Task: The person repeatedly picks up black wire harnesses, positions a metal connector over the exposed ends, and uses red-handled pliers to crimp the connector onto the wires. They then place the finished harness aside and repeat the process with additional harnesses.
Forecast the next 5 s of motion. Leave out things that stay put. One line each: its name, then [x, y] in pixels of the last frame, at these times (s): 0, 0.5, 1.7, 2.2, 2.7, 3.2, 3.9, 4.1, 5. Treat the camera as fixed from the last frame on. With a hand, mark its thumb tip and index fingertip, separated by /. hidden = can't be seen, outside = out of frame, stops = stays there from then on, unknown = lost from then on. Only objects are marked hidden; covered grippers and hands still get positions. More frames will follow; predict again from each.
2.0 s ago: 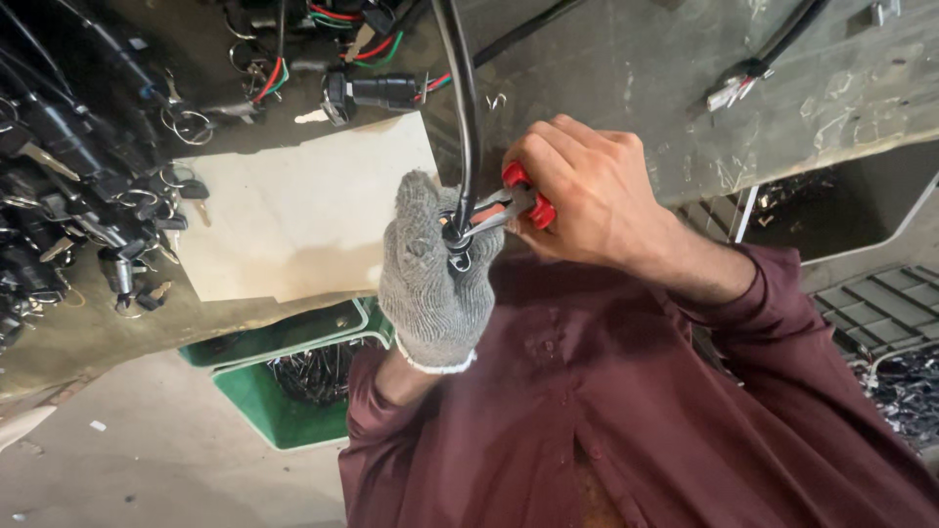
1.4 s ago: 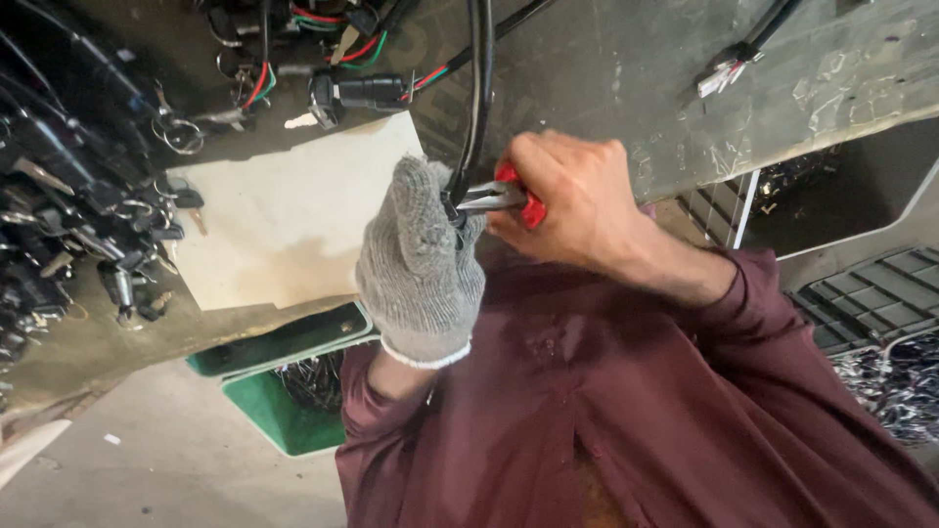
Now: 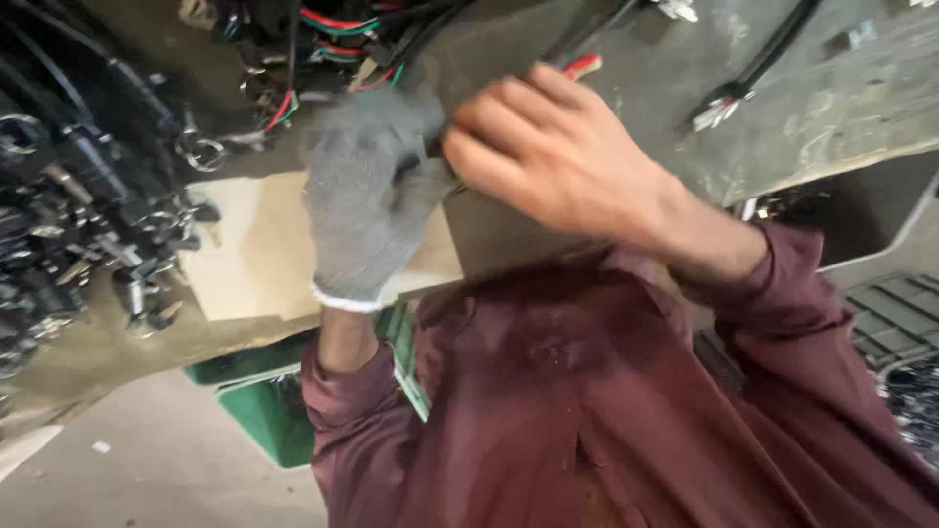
red-handled pliers: [536, 125] [536, 125] [536, 125] [536, 125] [536, 125] [536, 125] [536, 125] [536, 125] [511, 209]
black wire harness with key switch: [433, 139] [449, 200] [578, 266] [454, 196] [464, 219] [480, 235] [456, 209] [428, 173] [472, 255]
left hand: [430, 162]/[416, 120] [432, 228]/[441, 204] [552, 288]/[546, 267] [418, 223]/[399, 189] [485, 226]/[450, 202] [489, 240]/[482, 194] [474, 221]/[480, 206] [427, 202]/[437, 152] [440, 265]/[435, 189]
right hand: [484, 152]/[466, 122] [472, 217]/[448, 192] [921, 252]/[811, 291] [494, 219]/[482, 166] [498, 227]/[475, 182] [493, 238]/[478, 224] [490, 229]/[472, 188] [468, 262]/[474, 148] [468, 222]/[508, 182]

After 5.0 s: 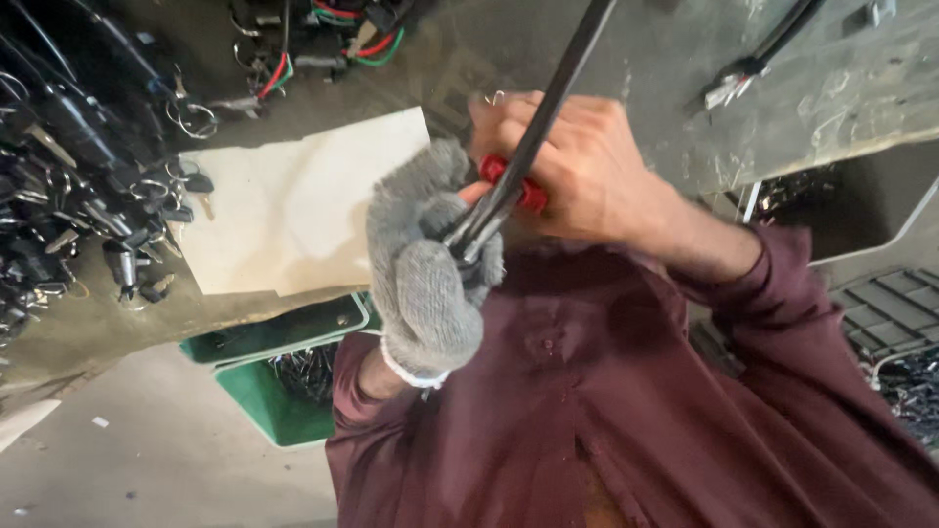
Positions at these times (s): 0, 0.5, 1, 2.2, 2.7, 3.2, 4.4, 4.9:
red-handled pliers: [511, 188] [503, 185] [529, 185] [498, 170] [544, 89] [555, 85] stops
black wire harness with key switch: [469, 235] [437, 220] [463, 196] [422, 210] hidden hidden hidden hidden
black wire harness with key switch: [270, 84] [270, 84] [270, 84] [270, 84] [257, 72] [436, 166] [366, 256] [597, 267]
left hand: [436, 243]/[433, 165] [484, 245]/[410, 161] [471, 213]/[410, 166] [412, 215]/[384, 150] [296, 87]/[243, 59] [416, 229]/[426, 213] [407, 265]/[397, 230] [597, 309]/[610, 280]
right hand: [466, 201]/[509, 159] [500, 198]/[502, 153] [527, 195]/[541, 160] [483, 174]/[492, 128] [502, 141]/[547, 32] [405, 21]/[364, 98] [477, 257]/[455, 181] [858, 325]/[687, 263]

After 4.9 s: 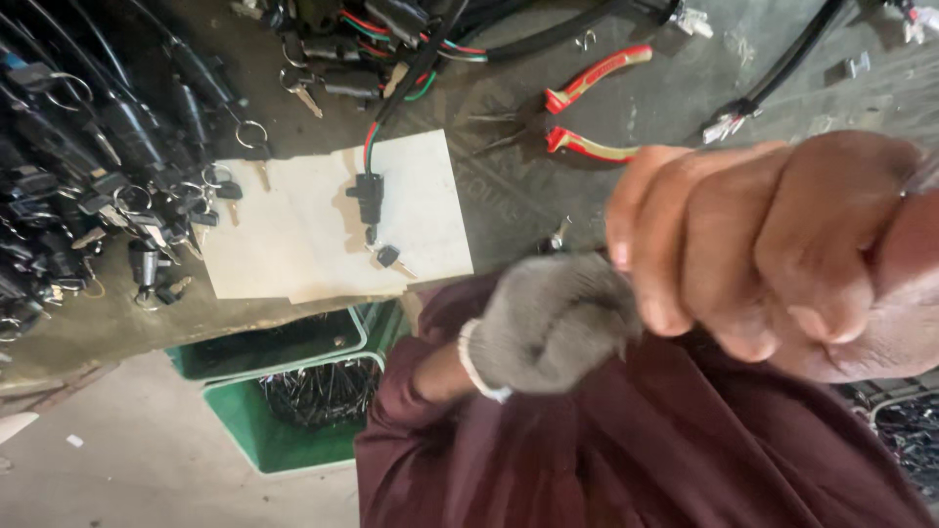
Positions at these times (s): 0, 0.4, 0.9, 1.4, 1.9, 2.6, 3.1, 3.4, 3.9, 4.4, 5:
red-handled pliers: [566, 120] [566, 120] [566, 120] [566, 120] [566, 120] [566, 120] [620, 108] [534, 181] [526, 190] [541, 204] [545, 217]
black wire harness with key switch: [609, 279] [442, 175] [477, 216] [490, 213] [497, 214] [484, 173] [478, 177] [488, 241] [467, 238] [482, 214] [499, 260]
left hand: [607, 322]/[619, 295] [444, 220]/[453, 172] [473, 232]/[451, 196] [495, 223]/[478, 197] [504, 236]/[508, 184] [480, 206]/[484, 164] [473, 213]/[483, 184] [461, 236]/[468, 177] [512, 250]/[457, 164] [496, 228]/[441, 183] [505, 283]/[494, 197]
right hand: [848, 318]/[697, 266] [510, 201]/[486, 152] [499, 234]/[497, 169] [497, 236]/[497, 172] [519, 222]/[502, 211] [501, 225]/[508, 151] [602, 133]/[608, 88] [529, 208]/[531, 169] [512, 199]/[522, 163] [537, 210]/[550, 181] [502, 217]/[521, 187]

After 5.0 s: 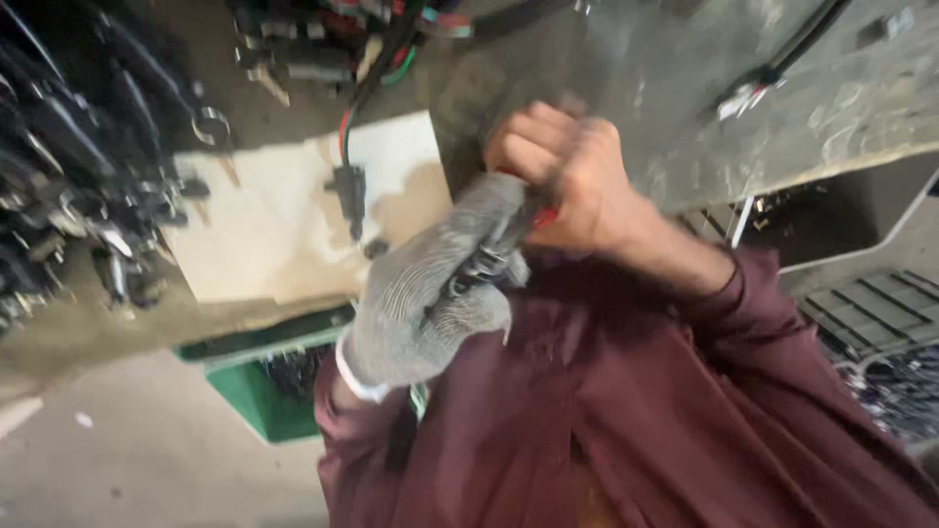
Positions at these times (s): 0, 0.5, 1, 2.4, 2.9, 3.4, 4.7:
red-handled pliers: [540, 205] [516, 179] [580, 61] [590, 79] stops
black wire harness with key switch: [491, 257] [470, 179] hidden hidden hidden hidden hidden
black wire harness with key switch: [346, 167] [346, 167] [346, 167] [282, 285] [616, 292] [438, 182] [479, 192]
left hand: [499, 280]/[483, 189] [482, 228]/[428, 149] [321, 166]/[257, 140] [409, 310]/[456, 259] [597, 303]/[598, 276] [419, 189]/[409, 149] [483, 213]/[488, 161]
right hand: [493, 204]/[513, 171] [509, 190]/[514, 151] [485, 137]/[509, 63] [485, 297]/[498, 222] [921, 292]/[870, 309] [468, 208]/[450, 154] [486, 192]/[458, 178]

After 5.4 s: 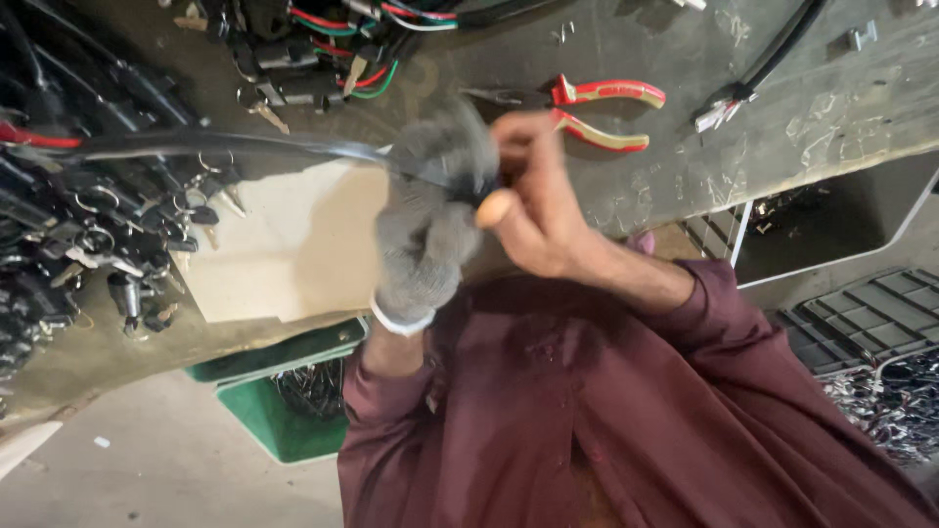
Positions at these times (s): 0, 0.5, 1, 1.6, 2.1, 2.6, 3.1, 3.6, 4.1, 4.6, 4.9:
red-handled pliers: [572, 107] [562, 110] [493, 189] [505, 265] [516, 277] [549, 176] [503, 193] [499, 198] [505, 218] [506, 225] [470, 177]
black wire harness with key switch: [455, 182] [397, 186] [412, 263] [439, 251] [429, 280] [403, 222] [447, 247] [440, 239] [454, 214] [457, 280] [365, 253]
left hand: [462, 201]/[464, 164] [399, 205]/[420, 177] [391, 287]/[410, 194] [440, 294]/[447, 219] [437, 308]/[417, 217] [410, 226]/[420, 180] [456, 281]/[429, 190] [467, 240]/[389, 194] [445, 223]/[414, 189] [454, 299]/[444, 222] [386, 256]/[320, 224]
right hand: [486, 216]/[476, 151] [535, 149]/[583, 78] [489, 203]/[474, 170] [502, 263]/[488, 257] [509, 300]/[501, 283] [534, 192]/[493, 153] [468, 186]/[502, 157] [480, 199]/[502, 173] [492, 235]/[501, 196] [486, 226]/[491, 202] [453, 200]/[458, 150]

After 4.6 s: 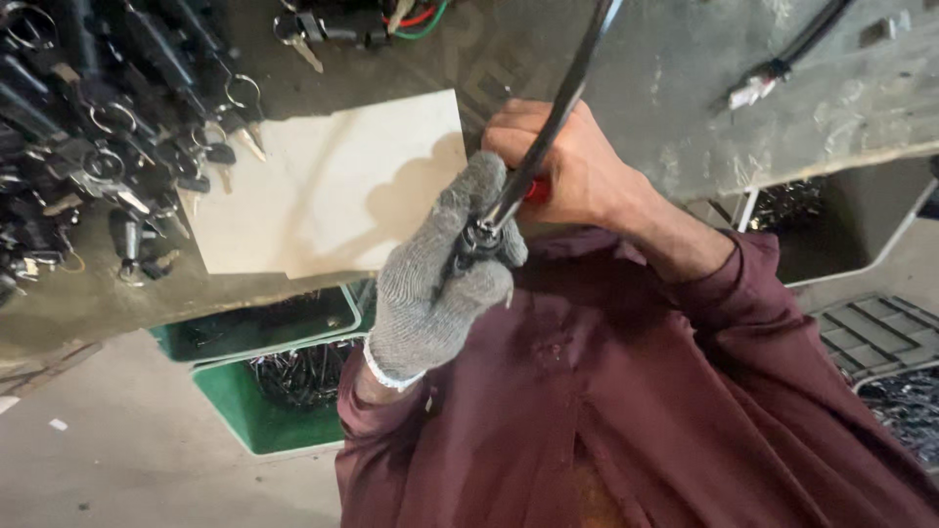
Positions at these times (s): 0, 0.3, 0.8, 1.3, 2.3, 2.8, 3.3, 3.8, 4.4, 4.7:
red-handled pliers: [531, 191] [502, 134] [531, 95] stops
black wire harness with key switch: [486, 232] [391, 197] hidden hidden hidden hidden hidden hidden hidden hidden
black wire harness with key switch: hidden hidden hidden [492, 191] [510, 208] [642, 221] [477, 160] [484, 172] [513, 124] [497, 177]
left hand: [483, 249]/[476, 173] [412, 204]/[349, 161] [289, 116]/[171, 58] [527, 229]/[504, 182] [554, 252]/[555, 240] [597, 255]/[591, 240] [486, 170]/[469, 137] [509, 184]/[474, 143] [513, 185]/[478, 119] [506, 196]/[511, 139]
right hand: [509, 192]/[519, 164] [480, 160]/[495, 102] outside [615, 136]/[586, 110] [590, 276]/[573, 231] outside/[921, 124] [525, 187]/[506, 149] [530, 176]/[509, 125] [522, 149]/[511, 147] [510, 189]/[505, 184]

